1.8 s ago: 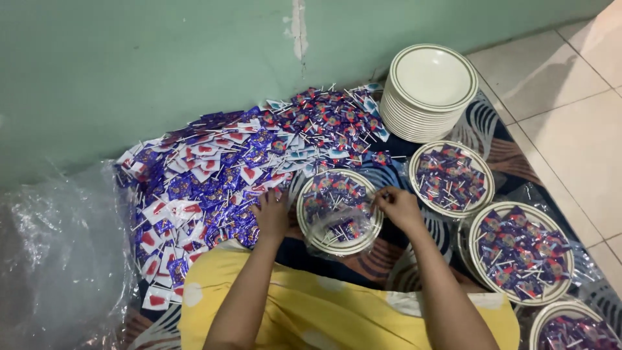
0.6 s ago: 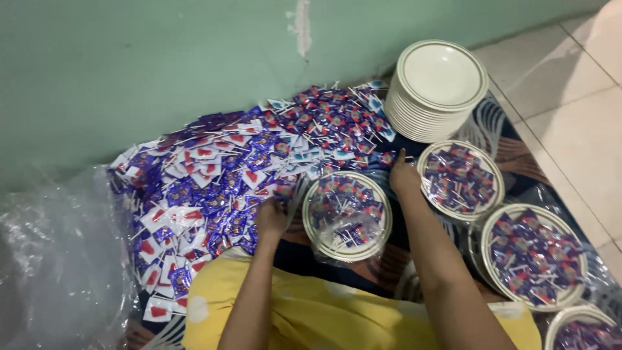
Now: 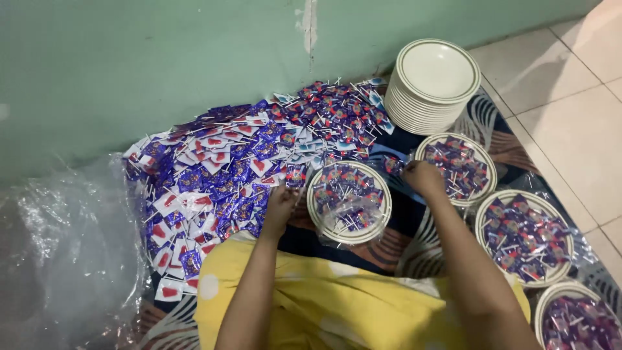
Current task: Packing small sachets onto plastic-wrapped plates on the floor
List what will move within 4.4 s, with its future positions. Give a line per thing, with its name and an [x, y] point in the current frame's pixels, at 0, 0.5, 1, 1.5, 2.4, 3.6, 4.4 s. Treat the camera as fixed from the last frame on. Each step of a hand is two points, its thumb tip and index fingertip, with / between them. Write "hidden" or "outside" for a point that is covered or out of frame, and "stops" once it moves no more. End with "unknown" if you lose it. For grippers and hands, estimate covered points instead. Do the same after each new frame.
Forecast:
purple lollipop sachet: [294, 176] [314, 193] [311, 195] [317, 199] hidden hidden hidden
purple lollipop sachet: [391, 166] [359, 221] [344, 221] [338, 222] hidden hidden hidden
left hand: [301, 195]/[297, 197] [305, 216]/[306, 207] [301, 219]/[303, 210] [300, 217]/[301, 208] [331, 226]/[335, 226] [328, 220]/[326, 217] [304, 159]/[304, 160]
right hand: [406, 173]/[407, 172] [369, 240]/[367, 232] [357, 230]/[356, 224] [352, 230]/[347, 221] [376, 210]/[372, 203] [381, 195]/[378, 189] [379, 177]/[377, 173]

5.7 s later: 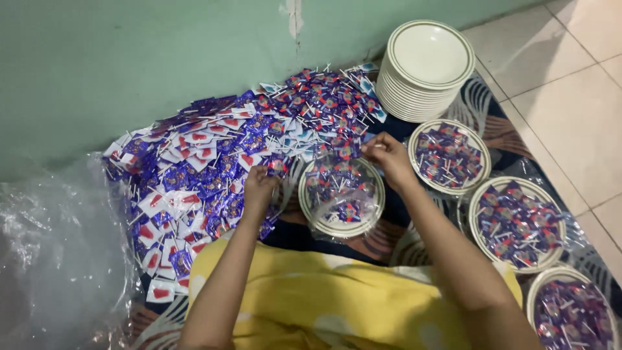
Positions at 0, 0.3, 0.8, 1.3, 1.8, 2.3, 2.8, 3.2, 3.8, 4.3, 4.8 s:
purple lollipop sachet: [277, 166] [283, 169] [290, 187] [321, 206] [348, 206] [352, 211] hidden hidden hidden hidden hidden
purple lollipop sachet: [348, 151] [351, 206] [336, 213] hidden hidden hidden hidden hidden hidden hidden hidden
purple lollipop sachet: hidden hidden hidden hidden hidden hidden [280, 168] [283, 162] [288, 154] [342, 222] [345, 213]
purple lollipop sachet: hidden hidden hidden hidden hidden hidden hidden hidden [360, 146] [408, 168] [376, 198]
left hand: [278, 180]/[269, 169] [287, 180]/[276, 174] [290, 201]/[280, 192] [311, 220]/[309, 196] [345, 221]/[351, 212] [348, 217]/[352, 209] [279, 185]/[269, 182] [284, 182]/[283, 179] [288, 180]/[291, 175] [325, 230]/[327, 229] [332, 219]/[332, 223]
right hand: [363, 149]/[367, 144] [368, 210]/[369, 201] [349, 222]/[348, 218] [365, 200]/[363, 194] [385, 188]/[383, 181] [382, 187]/[380, 180] [389, 181]/[386, 176] [382, 161]/[380, 156] [373, 141]/[376, 144] [416, 164]/[421, 147] [385, 203]/[384, 189]

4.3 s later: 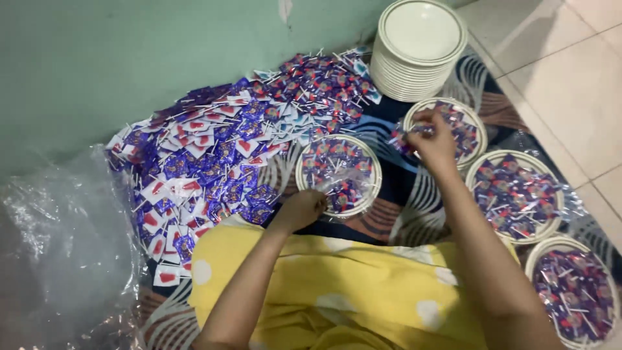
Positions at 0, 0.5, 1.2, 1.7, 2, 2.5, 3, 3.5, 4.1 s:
purple lollipop sachet: [400, 142] [371, 175] [342, 187] [341, 189] [339, 190] hidden hidden hidden hidden
left hand: [321, 207]/[323, 207] [328, 197]/[327, 201] [300, 191]/[298, 189] [300, 192]/[300, 189] [301, 193]/[301, 190] [301, 193]/[302, 191] [301, 192]/[302, 190] [301, 191]/[302, 189] [295, 176]/[296, 174]
right hand: [407, 137]/[412, 120] [379, 179]/[378, 165] [356, 200]/[355, 194] [357, 210]/[342, 196] [348, 211]/[343, 192] [339, 217]/[337, 190] [335, 219]/[335, 187] [334, 214]/[337, 185] [367, 161]/[365, 156]

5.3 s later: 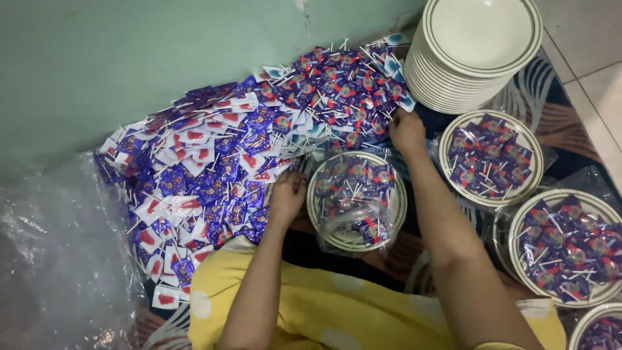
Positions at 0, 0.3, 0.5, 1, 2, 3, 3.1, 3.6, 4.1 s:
purple lollipop sachet: hidden [392, 116] [405, 124] [388, 158] [376, 159] [372, 219] [365, 221] hidden hidden
purple lollipop sachet: hidden hidden hidden hidden [312, 134] [320, 184] [318, 183] [352, 223] [360, 225]
left hand: [303, 183]/[303, 179] [302, 178]/[303, 173] [306, 171]/[306, 164] [317, 125]/[315, 132] [310, 167]/[314, 164] [313, 209]/[313, 205] [313, 212]/[313, 207] [324, 231]/[329, 224] [333, 244]/[337, 238]
right hand: [392, 123]/[395, 120] [404, 138]/[403, 138] [413, 151]/[414, 154] [406, 189]/[403, 187] [395, 185]/[391, 179] [393, 237]/[393, 229] [378, 233]/[382, 225] [394, 223]/[390, 215] [408, 208]/[407, 200]

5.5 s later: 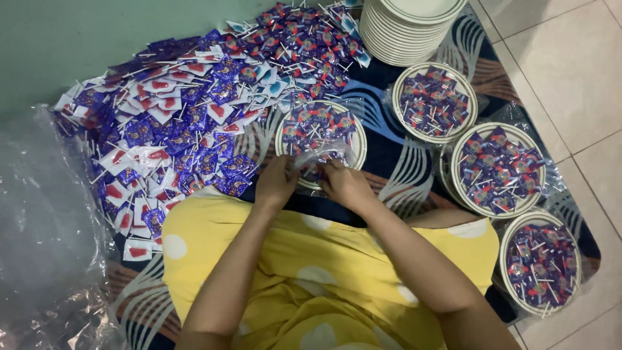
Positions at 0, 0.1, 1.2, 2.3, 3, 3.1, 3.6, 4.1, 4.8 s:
purple and blue lollipop sachet: hidden hidden hidden [295, 118] [285, 116] [288, 117] [331, 173] [337, 162] [338, 163]
blue and white lollipop sachet: hidden hidden hidden hidden [361, 75] [363, 83] [387, 102] [374, 119] [373, 115]
left hand: [298, 177]/[293, 165] [298, 179]/[293, 166] [265, 114]/[264, 113] [282, 142]/[282, 143] [273, 143]/[277, 144] [274, 146]/[278, 146] [314, 187]/[313, 183] [325, 177]/[321, 175] [324, 164]/[324, 170]
right hand: [323, 184]/[323, 170] [322, 185]/[322, 168] [366, 129]/[365, 125] [361, 86]/[369, 80] [371, 97]/[370, 99] [378, 103]/[378, 105] [410, 131]/[410, 132] [404, 133]/[403, 133] [404, 128]/[403, 127]

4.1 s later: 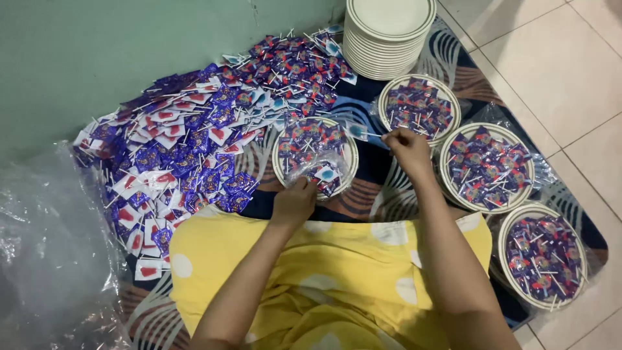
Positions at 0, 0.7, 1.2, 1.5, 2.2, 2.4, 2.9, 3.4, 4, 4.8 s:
plastic-wrapped plate of lollipop sachets: [315, 157] [315, 156] [314, 156] [315, 158] [313, 158] [312, 161] [321, 162] [320, 156] [330, 142] [330, 141]
blue and white lollipop sachet: [357, 130] [355, 127] [333, 153] [328, 174] hidden hidden hidden hidden hidden hidden
left hand: [316, 189]/[312, 188] [314, 177]/[314, 183] [327, 171]/[315, 173] [305, 187]/[284, 178] [302, 188]/[288, 179] [296, 187]/[288, 184] [301, 196]/[295, 187] [301, 196]/[298, 179] [301, 185]/[295, 170] [299, 190]/[288, 170]
right hand: [386, 141]/[385, 141] [385, 136]/[384, 135] [370, 158]/[367, 152] [346, 185]/[349, 179] [327, 185]/[330, 181] [329, 173]/[331, 172] [350, 185]/[360, 168] [346, 200]/[354, 184] [355, 182]/[372, 168] [330, 197]/[336, 173]

